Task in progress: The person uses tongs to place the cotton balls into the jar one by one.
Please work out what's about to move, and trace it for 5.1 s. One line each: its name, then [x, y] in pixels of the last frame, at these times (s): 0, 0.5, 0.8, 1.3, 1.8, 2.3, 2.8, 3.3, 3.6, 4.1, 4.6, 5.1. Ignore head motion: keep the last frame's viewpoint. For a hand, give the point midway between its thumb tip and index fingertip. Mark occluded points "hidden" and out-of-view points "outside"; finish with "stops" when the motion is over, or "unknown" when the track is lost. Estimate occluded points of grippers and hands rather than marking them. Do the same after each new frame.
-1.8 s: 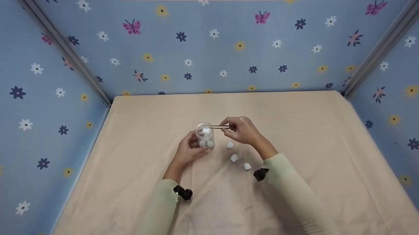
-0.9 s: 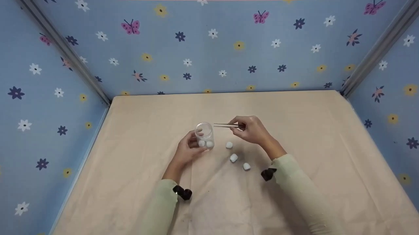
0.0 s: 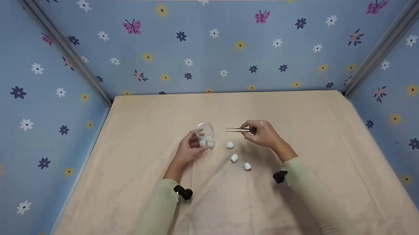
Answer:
metal tongs: [240, 130] [241, 135] [241, 139] [242, 142] [242, 143] [243, 143] [243, 142] [245, 139] [245, 136] [246, 131] [247, 125] [247, 123]
white cotton ball: [230, 145] [230, 145] [230, 145] [230, 145] [230, 145] [230, 145] [230, 145] [231, 141] [231, 137] [231, 132] [231, 126] [231, 124]
right hand: [237, 128] [238, 134] [239, 137] [239, 140] [239, 142] [240, 142] [240, 142] [241, 137] [242, 134] [242, 130] [242, 124] [243, 122]

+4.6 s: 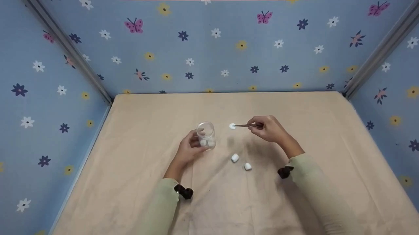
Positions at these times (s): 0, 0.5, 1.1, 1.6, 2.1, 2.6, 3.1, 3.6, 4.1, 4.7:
metal tongs: [247, 125] [248, 123] [246, 121] [240, 121] [231, 122] [226, 123] [221, 124] [221, 125] [224, 125] [229, 125]
white cotton ball: [232, 126] [232, 124] [230, 121] [224, 121] [216, 122] [209, 124] [205, 126] [207, 127] [209, 129] hidden
right hand: [243, 124] [244, 122] [242, 120] [235, 119] [228, 120] [222, 122] [218, 123] [218, 123] [220, 124] [226, 123]

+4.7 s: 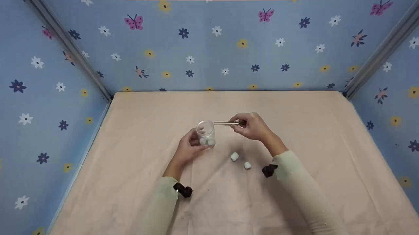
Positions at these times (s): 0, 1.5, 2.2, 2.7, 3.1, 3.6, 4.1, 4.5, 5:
metal tongs: [229, 123] [243, 127] [245, 137] [247, 144] [246, 147] [247, 153] stops
right hand: [226, 122] [240, 125] [241, 136] [243, 141] [243, 146] [243, 151] stops

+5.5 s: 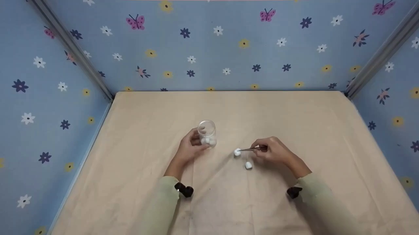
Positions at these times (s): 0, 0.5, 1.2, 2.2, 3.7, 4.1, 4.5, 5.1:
metal tongs: [252, 149] [251, 144] [251, 137] [246, 130] [231, 122] [226, 123] [223, 124] [222, 125]
white cotton ball: [237, 152] [237, 147] [236, 139] [230, 130] [215, 122] [210, 123] [207, 124] hidden
right hand: [248, 148] [248, 143] [248, 136] [242, 128] [227, 120] [222, 121] [219, 122] [220, 123]

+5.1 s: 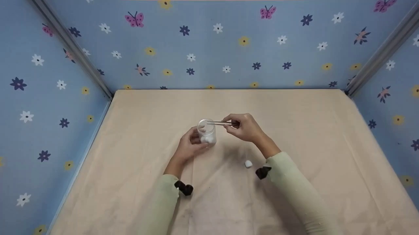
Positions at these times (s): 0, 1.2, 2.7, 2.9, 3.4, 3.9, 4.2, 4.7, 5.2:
metal tongs: [222, 123] [238, 125] [257, 136] [262, 142] [261, 152] [261, 158] stops
right hand: [219, 121] [234, 123] [254, 136] [256, 140] [258, 151] [258, 156] stops

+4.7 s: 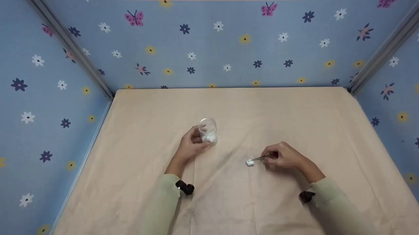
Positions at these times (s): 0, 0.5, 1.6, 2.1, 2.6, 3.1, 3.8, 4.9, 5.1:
metal tongs: [263, 157] [264, 155] [265, 139] [262, 133] [257, 126] [250, 122] [238, 120] [221, 118] [222, 118]
white cotton ball: [249, 163] [250, 161] [250, 143] [247, 136] [241, 128] [234, 124] [223, 121] [206, 121] [206, 121]
right hand: [259, 157] [260, 155] [260, 138] [258, 132] [251, 125] [245, 121] [234, 119] [219, 117] [219, 117]

